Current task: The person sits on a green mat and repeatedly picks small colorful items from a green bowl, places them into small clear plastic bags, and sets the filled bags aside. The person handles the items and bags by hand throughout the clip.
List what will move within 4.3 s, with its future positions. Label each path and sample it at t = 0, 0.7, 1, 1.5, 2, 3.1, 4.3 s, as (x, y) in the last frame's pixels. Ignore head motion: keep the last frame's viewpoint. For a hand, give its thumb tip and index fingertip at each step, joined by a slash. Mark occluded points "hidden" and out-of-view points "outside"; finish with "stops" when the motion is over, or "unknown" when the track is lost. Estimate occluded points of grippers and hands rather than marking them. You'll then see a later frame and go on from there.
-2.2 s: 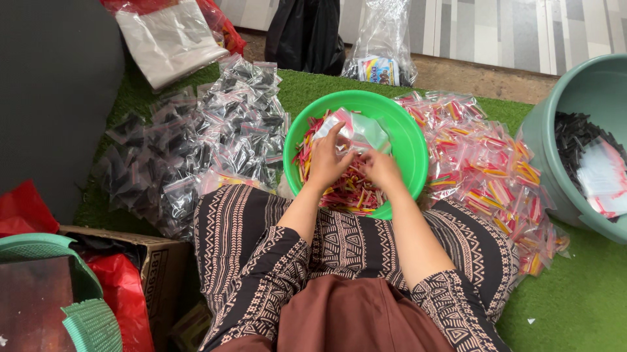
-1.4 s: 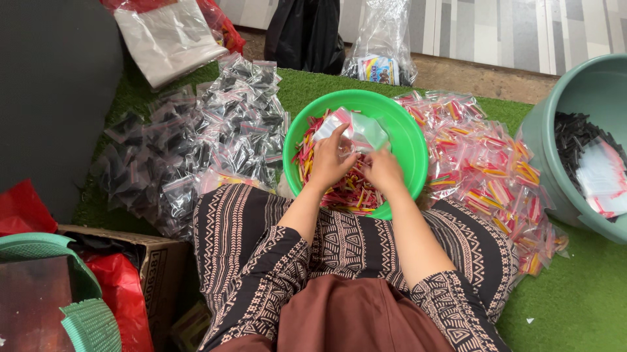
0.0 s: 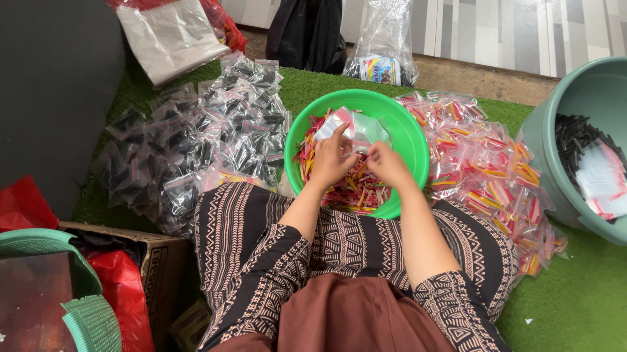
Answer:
small clear zip bag: (349, 148) (355, 151) (354, 152) (361, 153) (361, 154) (358, 153) hidden
left hand: (358, 158)/(348, 124) (361, 163)/(355, 128) (361, 162)/(355, 126) (360, 161)/(363, 149) (362, 158)/(365, 145) (358, 150)/(357, 151) (338, 143)/(335, 137)
right hand: (369, 162)/(370, 153) (370, 145)/(369, 143) (358, 158)/(359, 152) (386, 137)/(380, 142) (403, 124)/(403, 125) (359, 151)/(361, 142) (412, 133)/(413, 128)

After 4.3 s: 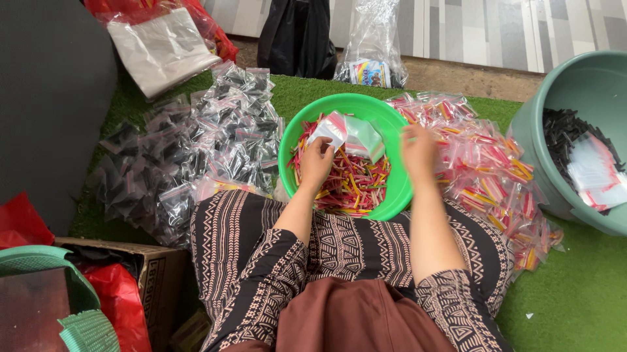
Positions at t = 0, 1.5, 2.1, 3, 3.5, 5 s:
small clear zip bag: hidden (353, 143) (352, 148) (358, 157) (337, 150) (344, 151)
left hand: (332, 147)/(329, 141) (341, 147)/(345, 154) (353, 159)/(353, 162) (355, 170)/(359, 147) (344, 153)/(332, 140) (352, 162)/(337, 132)
right hand: (405, 134)/(406, 129) (356, 142)/(372, 127) (354, 152)/(353, 156) (359, 166)/(360, 153) (352, 178)/(352, 164) (360, 145)/(355, 134)

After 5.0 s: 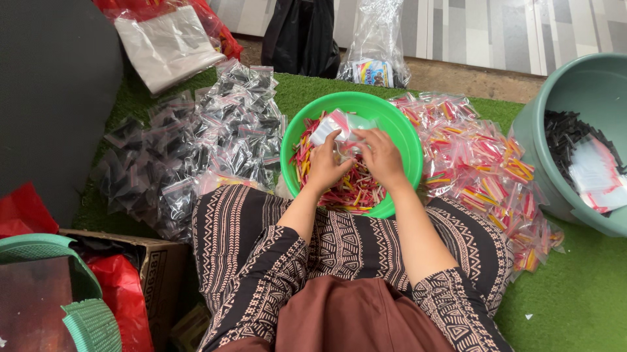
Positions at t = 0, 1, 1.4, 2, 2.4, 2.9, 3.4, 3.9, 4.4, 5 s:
left hand: (354, 162)/(339, 131) (355, 164)/(345, 133) (359, 157)/(350, 130) (354, 157)/(345, 131) (353, 157)/(344, 131) (357, 166)/(350, 137) (353, 155)/(341, 130) (354, 160)/(344, 133) (350, 153)/(336, 128) (348, 153)/(332, 129)
right hand: (362, 144)/(357, 133) (362, 141)/(362, 131) (357, 165)/(360, 153) (352, 169)/(352, 154) (356, 162)/(355, 146) (358, 140)/(361, 120) (359, 160)/(361, 148) (374, 135)/(371, 132) (353, 164)/(355, 158) (366, 149)/(366, 146)

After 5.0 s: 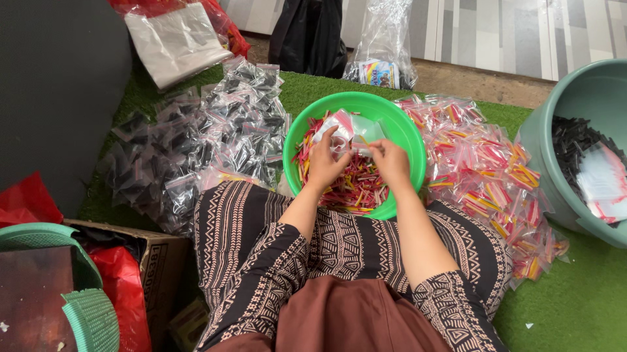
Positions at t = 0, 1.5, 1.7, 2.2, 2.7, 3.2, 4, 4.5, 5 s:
small clear zip bag: (340, 148) (342, 148) (343, 148) (347, 151) (347, 150) (345, 151) (353, 152) (359, 146) (351, 149)
left hand: (352, 153)/(337, 129) (353, 154)/(339, 128) (354, 154)/(340, 128) (357, 160)/(347, 132) (357, 158)/(347, 132) (356, 157)/(346, 131) (359, 162)/(351, 132) (351, 144)/(351, 145) (354, 150)/(355, 152)
right hand: (370, 150)/(370, 147) (350, 176)/(350, 172) (371, 147)/(369, 144) (364, 159)/(364, 151) (378, 176)/(374, 170) (372, 162)/(371, 155) (357, 160)/(359, 153) (364, 152)/(365, 140) (355, 155)/(356, 146)

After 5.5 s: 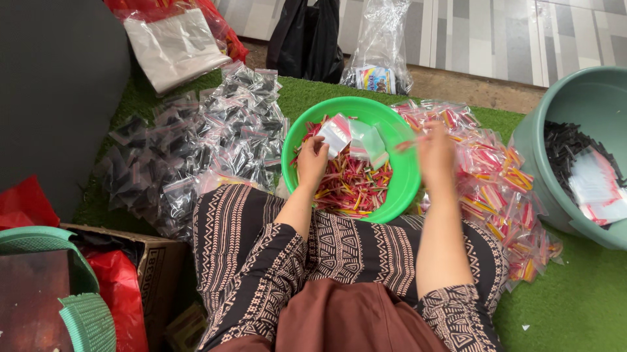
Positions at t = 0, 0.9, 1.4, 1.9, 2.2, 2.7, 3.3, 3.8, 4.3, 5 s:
small clear zip bag: hidden (364, 148) (363, 151) (354, 151) (347, 155) (351, 156) (351, 159) (362, 153) (345, 155) (345, 155)
left hand: (328, 143)/(323, 137) (333, 146)/(332, 140) (348, 156)/(346, 149) (344, 150)/(343, 158) (346, 151)/(343, 158) (351, 157)/(345, 159) (354, 165)/(351, 166) (361, 174)/(360, 161) (348, 157)/(339, 149) (352, 157)/(344, 149)
right hand: (423, 139)/(426, 128) (377, 155)/(374, 147) (374, 140)/(377, 140) (352, 154)/(363, 143) (346, 158)/(344, 151) (353, 158)/(352, 159) (356, 160)/(350, 154) (364, 160)/(363, 150) (354, 171)/(360, 157) (358, 170)/(359, 167)

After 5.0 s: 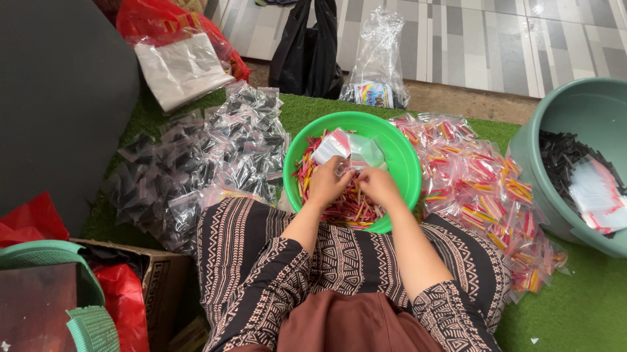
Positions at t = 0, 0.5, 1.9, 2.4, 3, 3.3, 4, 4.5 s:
small clear zip bag: (346, 168) (329, 164) (350, 169) (359, 166) (357, 162) (364, 155) (328, 132) (331, 141)
left hand: (354, 170)/(345, 162) (338, 161)/(327, 153) (358, 180)/(349, 156) (363, 177)/(355, 152) (366, 171)/(356, 147) (375, 164)/(364, 140) (340, 136)/(329, 114) (340, 147)/(330, 124)
right hand: (359, 183)/(360, 180) (353, 187)/(355, 181) (381, 156)/(380, 151) (360, 184)/(367, 173) (364, 164)/(364, 156) (388, 135)/(390, 125) (350, 180)/(342, 170) (348, 183)/(344, 180)

